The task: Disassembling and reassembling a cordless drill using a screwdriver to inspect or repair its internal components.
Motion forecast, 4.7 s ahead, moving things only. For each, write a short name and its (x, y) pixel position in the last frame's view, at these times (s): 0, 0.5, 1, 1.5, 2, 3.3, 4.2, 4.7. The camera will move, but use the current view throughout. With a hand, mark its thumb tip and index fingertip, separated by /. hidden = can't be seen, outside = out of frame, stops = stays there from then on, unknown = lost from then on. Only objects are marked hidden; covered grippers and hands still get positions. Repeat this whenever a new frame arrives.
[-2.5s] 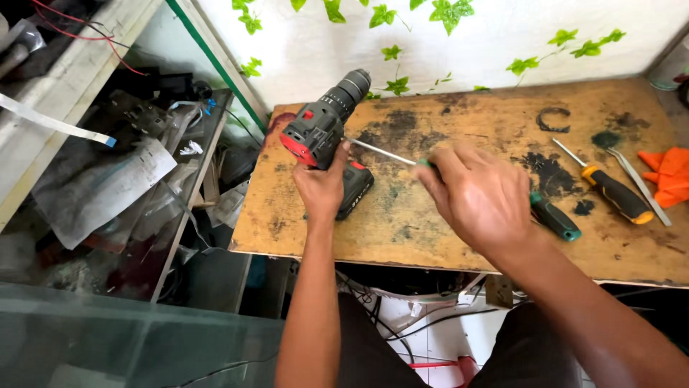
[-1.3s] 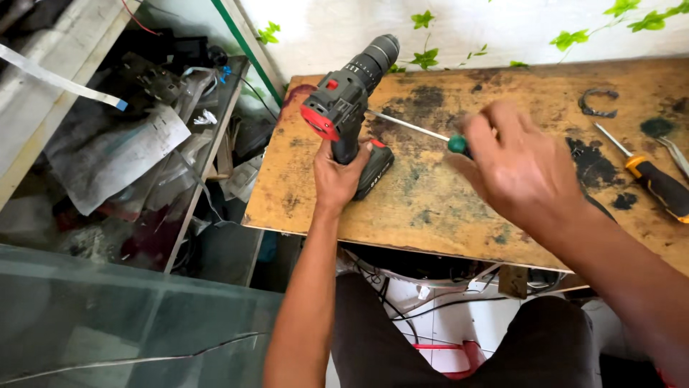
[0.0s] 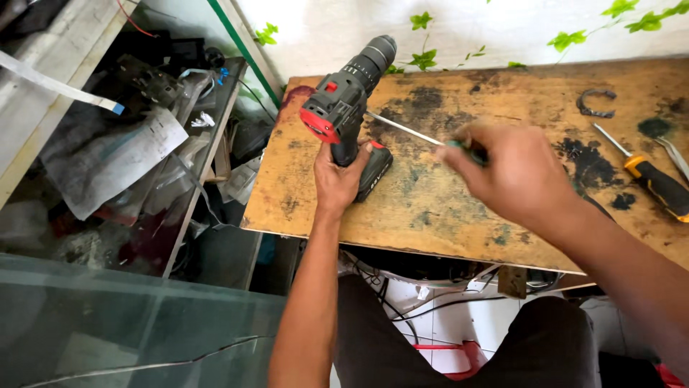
long green-handled screwdriver: (446, 145) (444, 139) (442, 144) (444, 146) (448, 137) (448, 135) (476, 156) (654, 366)
left hand: (368, 148)/(356, 130) (366, 147)/(351, 128) (366, 148)/(350, 126) (370, 143)/(357, 132) (370, 146)/(354, 133) (374, 149)/(361, 144) (373, 140)/(361, 128) (541, 159)/(535, 149)
right hand: (443, 148)/(460, 169) (449, 141)/(455, 127) (422, 144)/(449, 135) (452, 145)/(449, 144) (444, 170)/(451, 142) (461, 150)/(456, 130) (471, 176)/(484, 153) (633, 376)/(653, 362)

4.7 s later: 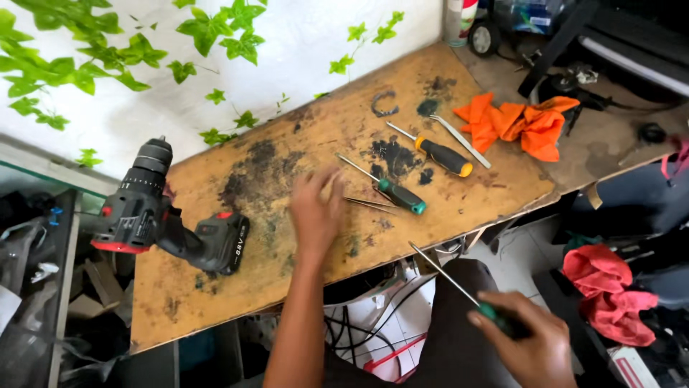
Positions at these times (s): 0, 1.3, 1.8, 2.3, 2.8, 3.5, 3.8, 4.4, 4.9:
long green-handled screwdriver: (477, 303) (334, 329) (316, 337) (312, 324) (254, 277) (238, 267) (236, 265) (249, 247) (247, 254)
small screw: hidden (265, 285) (238, 301) (232, 296) (199, 251) hidden hidden hidden hidden
left hand: (335, 176)/(331, 168) (256, 292)/(255, 273) (232, 306)/(229, 293) (224, 297)/(214, 272) (200, 257)/(200, 276) (179, 262)/(173, 283) (194, 236)/(161, 231) (190, 242)/(165, 237) (188, 240)/(165, 236)
right hand: (468, 319)/(475, 300) (334, 345)/(337, 322) (316, 351)/(316, 332) (312, 340)/(313, 319) (255, 287)/(259, 272) (240, 278)/(238, 265) (240, 276)/(235, 261) (255, 258)/(259, 246) (247, 255)/(270, 257)

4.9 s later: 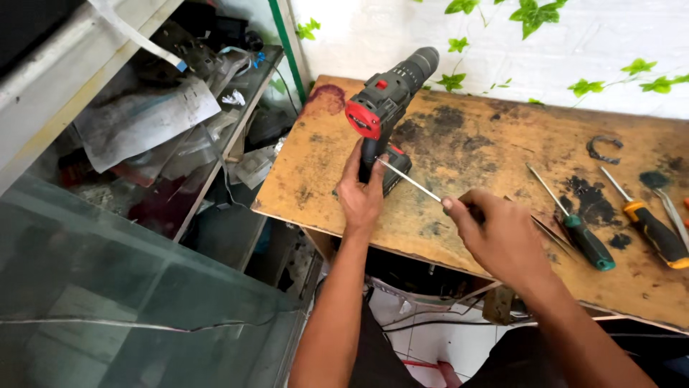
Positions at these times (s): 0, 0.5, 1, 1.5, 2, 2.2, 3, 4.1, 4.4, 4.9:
long green-handled screwdriver: (442, 202) (449, 206) (451, 196) (449, 198) (440, 199) (442, 193) (444, 200) (510, 281) outside outside
left hand: (383, 155)/(362, 139) (395, 146)/(381, 145) (393, 144)/(380, 142) (394, 141)/(381, 141) (395, 142)/(381, 139) (393, 143)/(378, 140) (394, 139)/(380, 138) (398, 147)/(383, 141) (431, 180)/(400, 179) (572, 197)/(565, 205)
right hand: (450, 203)/(456, 218) (446, 220)/(470, 197) (450, 207)/(459, 199) (446, 201)/(456, 189) (448, 207)/(451, 202) (460, 210)/(448, 201) (440, 219)/(450, 192) (503, 295)/(503, 277) outside/(551, 382) outside

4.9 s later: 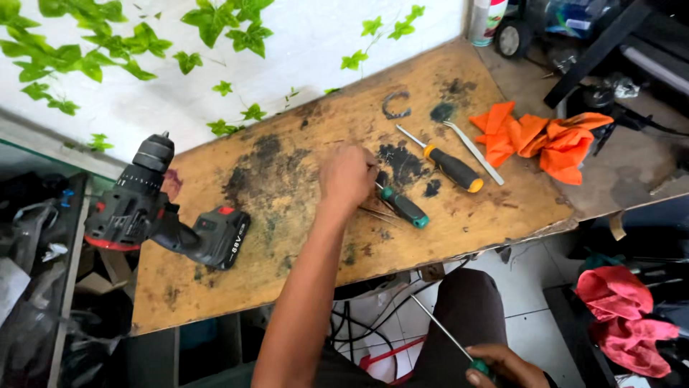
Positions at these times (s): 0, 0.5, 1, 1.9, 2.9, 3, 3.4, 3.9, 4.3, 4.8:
long green-handled screwdriver: (472, 360) (436, 332) (366, 326) (235, 260) (235, 244) (232, 247) (237, 244) (240, 240) (237, 240) (230, 237)
small screw: hidden hidden (294, 276) (199, 225) hidden hidden hidden hidden hidden hidden
left hand: (371, 169)/(370, 179) (334, 220)/(337, 211) (287, 280)/(282, 272) (202, 227)/(201, 222) (190, 238)/(127, 249) (194, 225)/(155, 222) (182, 218)/(169, 219) stops
right hand: (469, 376)/(467, 356) (430, 348)/(430, 326) (364, 342)/(363, 323) (241, 271)/(237, 261) (241, 261)/(237, 236) (235, 255)/(238, 234) (246, 260)/(246, 244) (241, 242)/(260, 235) (232, 243)/(253, 235) (235, 247)/(236, 234)

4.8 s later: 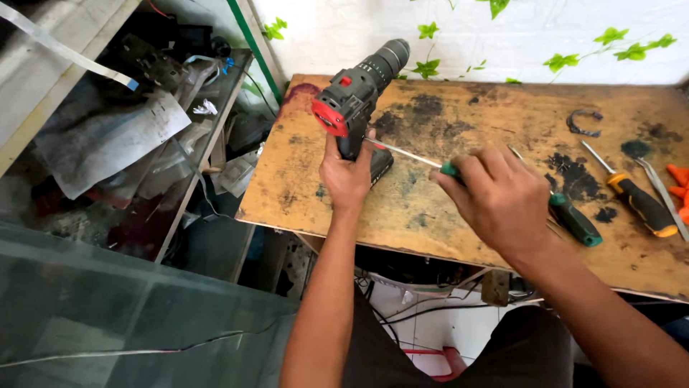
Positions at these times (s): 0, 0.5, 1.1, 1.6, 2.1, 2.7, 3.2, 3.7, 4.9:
long green-handled screwdriver: (441, 167) (433, 168) (442, 167) (431, 170) (441, 166) (440, 163) (433, 178) stops
left hand: (372, 131)/(350, 129) (375, 129)/(352, 127) (374, 132)/(353, 129) (373, 131)/(352, 131) (372, 133)/(351, 133) (370, 147)/(346, 120) (366, 149)/(353, 132) (368, 147)/(354, 132) (389, 168)/(354, 138)
right hand: (438, 178)/(453, 166) (442, 173)/(454, 180) (435, 172)/(453, 159) (442, 175)/(445, 173) (441, 190)/(449, 154) (426, 167)/(445, 155) (438, 174)/(442, 184) (441, 178)/(444, 188) (431, 186)/(429, 173)

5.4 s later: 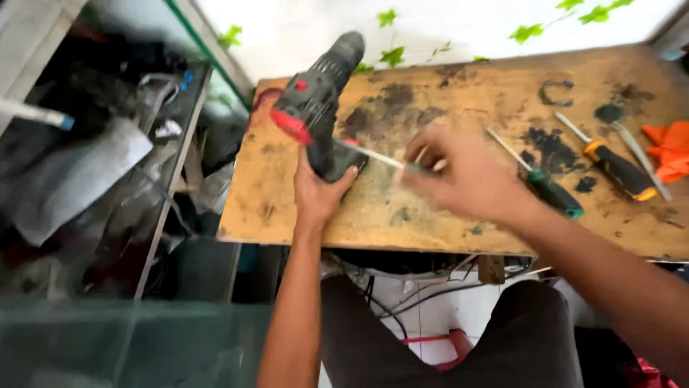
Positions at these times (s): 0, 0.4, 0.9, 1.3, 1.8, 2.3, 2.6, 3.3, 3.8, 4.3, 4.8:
long green-handled screwdriver: (405, 166) (405, 163) (407, 179) (406, 159) (401, 159) (413, 169) (542, 280) (609, 365) (597, 368) (593, 366) (590, 365)
left hand: (362, 166)/(323, 135) (362, 168)/(318, 136) (368, 170)/(329, 133) (373, 170)/(333, 136) (363, 169)/(321, 138) (361, 169)/(320, 137) (380, 174)/(321, 156) (515, 137)/(514, 147) (521, 134)/(517, 140) (498, 129)/(506, 132) (489, 143)/(500, 144)
right hand: (412, 166)/(413, 161) (409, 168)/(413, 168) (408, 183)/(408, 180) (413, 170)/(420, 173) (407, 167)/(416, 166) (417, 183)/(418, 161) (528, 294)/(536, 273) (598, 373)/(610, 361) (587, 373)/(597, 363) (585, 371)/(597, 362) (576, 371)/(588, 358)

